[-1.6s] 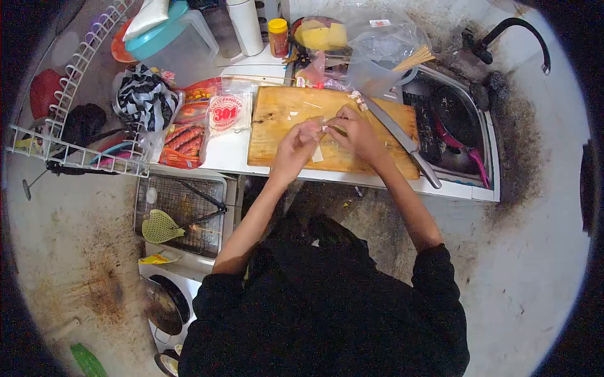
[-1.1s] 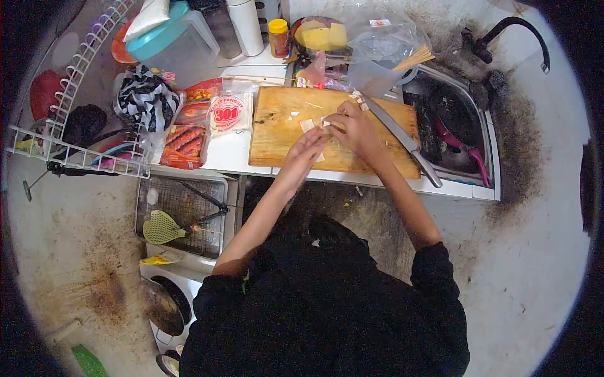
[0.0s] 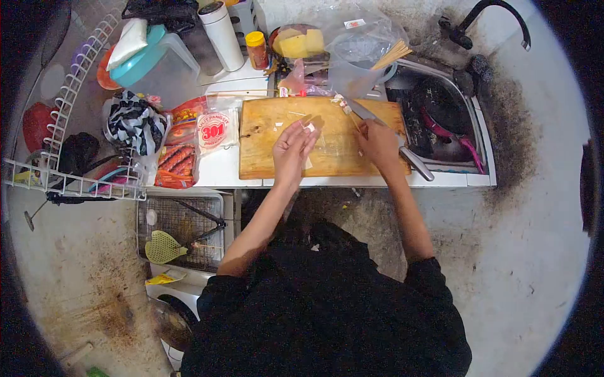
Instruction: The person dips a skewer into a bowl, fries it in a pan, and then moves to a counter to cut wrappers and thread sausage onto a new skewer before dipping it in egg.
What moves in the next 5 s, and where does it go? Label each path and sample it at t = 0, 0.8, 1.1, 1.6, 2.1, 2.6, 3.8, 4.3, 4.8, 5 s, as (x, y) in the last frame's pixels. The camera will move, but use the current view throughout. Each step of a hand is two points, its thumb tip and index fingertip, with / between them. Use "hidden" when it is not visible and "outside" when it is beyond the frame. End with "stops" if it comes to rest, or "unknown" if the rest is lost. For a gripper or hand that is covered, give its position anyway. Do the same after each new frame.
bamboo skewer with wrapped sausage pieces: (355, 123) (334, 129) (328, 132) (319, 136) (322, 145) (329, 143) (324, 134) (333, 143) (321, 150) (314, 153)
sausage slice rolled in white wrapper: (310, 127) (285, 98) (286, 104) (290, 102) (290, 109) (294, 108) (293, 100) (286, 95) (279, 114) (276, 122)
left hand: (306, 131)/(304, 122) (281, 102)/(281, 93) (281, 107)/(283, 100) (292, 108)/(288, 90) (300, 114)/(280, 89) (306, 115)/(282, 91) (295, 131)/(294, 125) (300, 121)/(297, 113) (294, 114)/(303, 99) (291, 114)/(305, 101)
right hand: (359, 130)/(363, 127) (357, 152)/(355, 140) (356, 153)/(353, 142) (350, 157)/(348, 146) (353, 161)/(351, 149) (356, 162)/(354, 150) (352, 156)/(350, 145) (353, 156)/(350, 145) (350, 160)/(347, 150) (348, 161)/(344, 151)

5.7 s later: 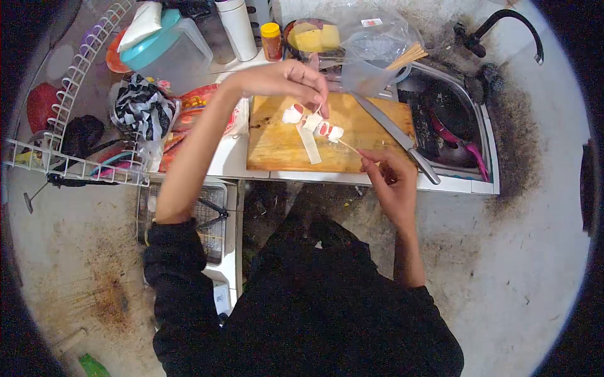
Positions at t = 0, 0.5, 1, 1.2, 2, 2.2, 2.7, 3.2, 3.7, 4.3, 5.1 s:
bamboo skewer with wrapped sausage pieces: (346, 144) (351, 133) (347, 133) (347, 133) (346, 137) (349, 137) (340, 146) (298, 190) (242, 322) outside outside
sausage slice rolled in white wrapper: (293, 114) (303, 94) (298, 97) (297, 92) (288, 110) (286, 114) (279, 127) (239, 196) (215, 335) outside outside
left hand: (317, 104)/(323, 111) (314, 125)/(319, 114) (305, 125)/(299, 123) (311, 124)/(305, 123) (307, 120)/(308, 112) (308, 122)/(310, 114) (292, 142)/(298, 124) (256, 209)/(250, 191) (230, 353)/(220, 342) outside outside
right hand: (365, 163)/(361, 153) (366, 154)/(362, 144) (363, 155)/(361, 143) (365, 155)/(361, 143) (366, 159)/(363, 146) (369, 160)/(366, 146) (364, 164)/(360, 152) (327, 189)/(319, 185) (264, 301)/(254, 300) outside outside

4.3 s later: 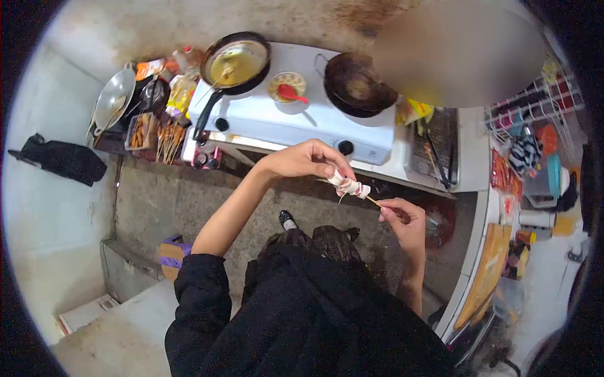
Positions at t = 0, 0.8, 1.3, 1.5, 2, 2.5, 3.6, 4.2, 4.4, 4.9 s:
bamboo skewer with wrapped sausage pieces: (369, 197) (325, 132) (332, 118) (327, 114) (308, 108) (297, 111) (289, 108) (296, 107) stops
sausage slice rolled in white wrapper: (335, 177) (290, 127) (298, 114) (294, 106) (282, 89) (273, 93) (268, 88) (278, 86) (278, 85) (279, 80)
left hand: (334, 176)/(349, 180) (278, 116)/(302, 127) (285, 104)/(307, 118) (281, 95)/(303, 109) (270, 84)/(283, 85) (269, 91)/(272, 90) (266, 99)/(274, 99) (272, 101)/(277, 100) (270, 101)/(275, 100) (274, 92)/(279, 92)
right hand: (383, 210)/(378, 203) (347, 143)/(340, 138) (351, 131)/(344, 125) (346, 127)/(339, 121) (322, 122)/(318, 117) (310, 124)/(307, 119) (297, 119)/(295, 113) (304, 119)/(303, 114) (305, 117)/(304, 111) (302, 114)/(301, 107)

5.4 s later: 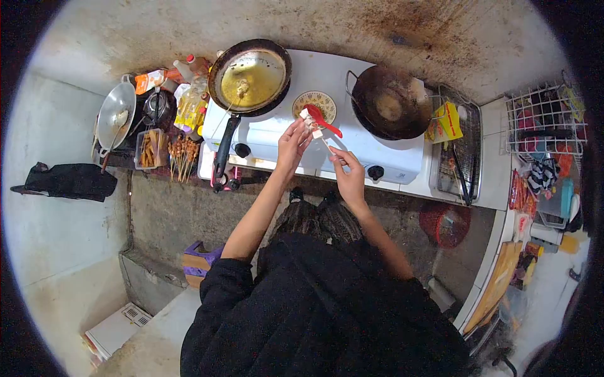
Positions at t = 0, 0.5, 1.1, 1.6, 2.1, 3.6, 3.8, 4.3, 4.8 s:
bamboo skewer with wrapped sausage pieces: (324, 142) (321, 139) (310, 140) (300, 134) (301, 125) (314, 135) (306, 133) (295, 134) (293, 141)
sausage slice rolled in white wrapper: (305, 114) (303, 111) (301, 111) (298, 96) (305, 85) (319, 97) (312, 95) (298, 97) (298, 104)
red plastic spoon: (321, 120) (321, 120) (321, 120) (327, 114) (326, 119) (353, 103) (339, 112) (333, 101) (329, 108)
left hand: (302, 126)/(303, 119) (301, 132)/(305, 127) (311, 146)/(311, 140) (299, 138)/(301, 132) (301, 129)/(304, 124) (312, 140)/(316, 136) (306, 138)/(310, 133) (294, 142)/(298, 137) (292, 147)/(296, 144)
right hand: (335, 159)/(332, 148) (330, 153)/(328, 144) (329, 140)/(340, 133) (333, 124)/(333, 119) (347, 121)/(337, 121) (368, 118)/(363, 115) (351, 120)/(348, 118) (355, 111)/(348, 107) (342, 113)/(339, 109)

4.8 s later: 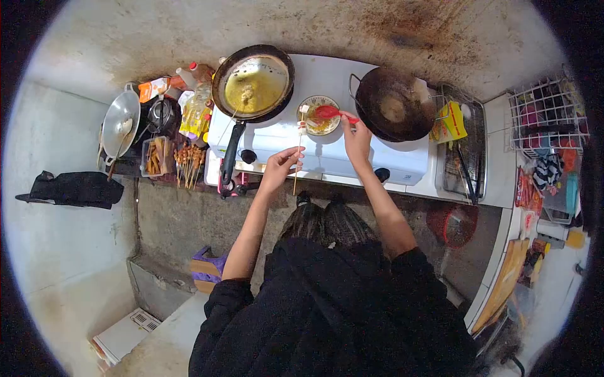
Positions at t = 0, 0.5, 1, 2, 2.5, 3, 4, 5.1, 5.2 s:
bamboo skewer with wrapped sausage pieces: (299, 147) (295, 148) (288, 152) (296, 149) (293, 149) (287, 149) (294, 144) (254, 174) (255, 176)
sausage slice rolled in white wrapper: (303, 109) (296, 111) (290, 117) (301, 116) (296, 115) (286, 115) (295, 110) (246, 142) (246, 142)
red plastic spoon: (333, 113) (327, 122) (325, 125) (327, 124) (327, 123) (324, 126) (325, 119) (263, 88) (259, 89)
left hand: (298, 153)/(302, 149) (294, 154)/(298, 150) (289, 157)/(292, 152) (296, 153)/(299, 149) (292, 153)/(295, 148) (288, 155)/(290, 149) (294, 150)/(296, 144) (256, 184)/(259, 176) (257, 184)/(259, 177)
right hand: (346, 117)/(344, 114) (345, 121)/(342, 120) (347, 121)/(339, 122) (350, 121)/(341, 122) (348, 120)/(341, 121) (348, 121)/(339, 122) (350, 117)/(340, 117) (270, 82)/(272, 83) (267, 86)/(269, 85)

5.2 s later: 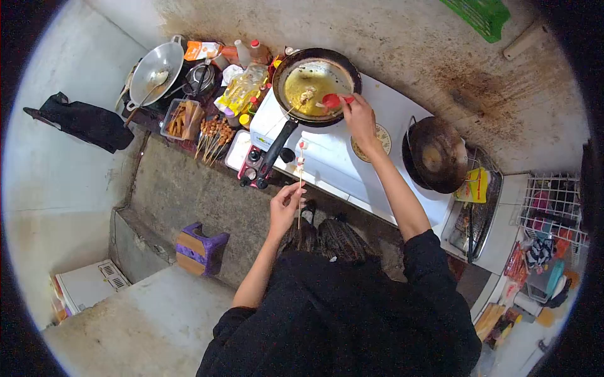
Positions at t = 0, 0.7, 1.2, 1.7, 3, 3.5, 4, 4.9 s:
bamboo skewer with wrapped sausage pieces: (300, 181) (325, 175) (358, 168) (360, 172) (371, 186) (373, 186) (374, 188) (351, 175)
sausage slice rolled in white wrapper: (302, 145) (332, 138) (376, 140) (378, 141) (397, 161) (402, 164) (401, 166) (366, 150)
red plastic spoon: (335, 100) (380, 113) (412, 148) (385, 148) (389, 153) (389, 153) (389, 153) (382, 147)
left hand: (300, 190)/(303, 183) (324, 184)/(328, 177) (354, 179)/(357, 173) (358, 181)/(359, 175) (366, 197)/(367, 190) (365, 194)/(369, 187) (367, 196)/(371, 189) (346, 187)/(347, 181)
right hand: (344, 100)/(344, 99) (412, 119)/(406, 117) (434, 164)/(427, 158) (396, 153)/(396, 151) (402, 162)/(402, 158) (408, 163)/(402, 158) (405, 166)/(402, 161) (394, 153)/(394, 151)

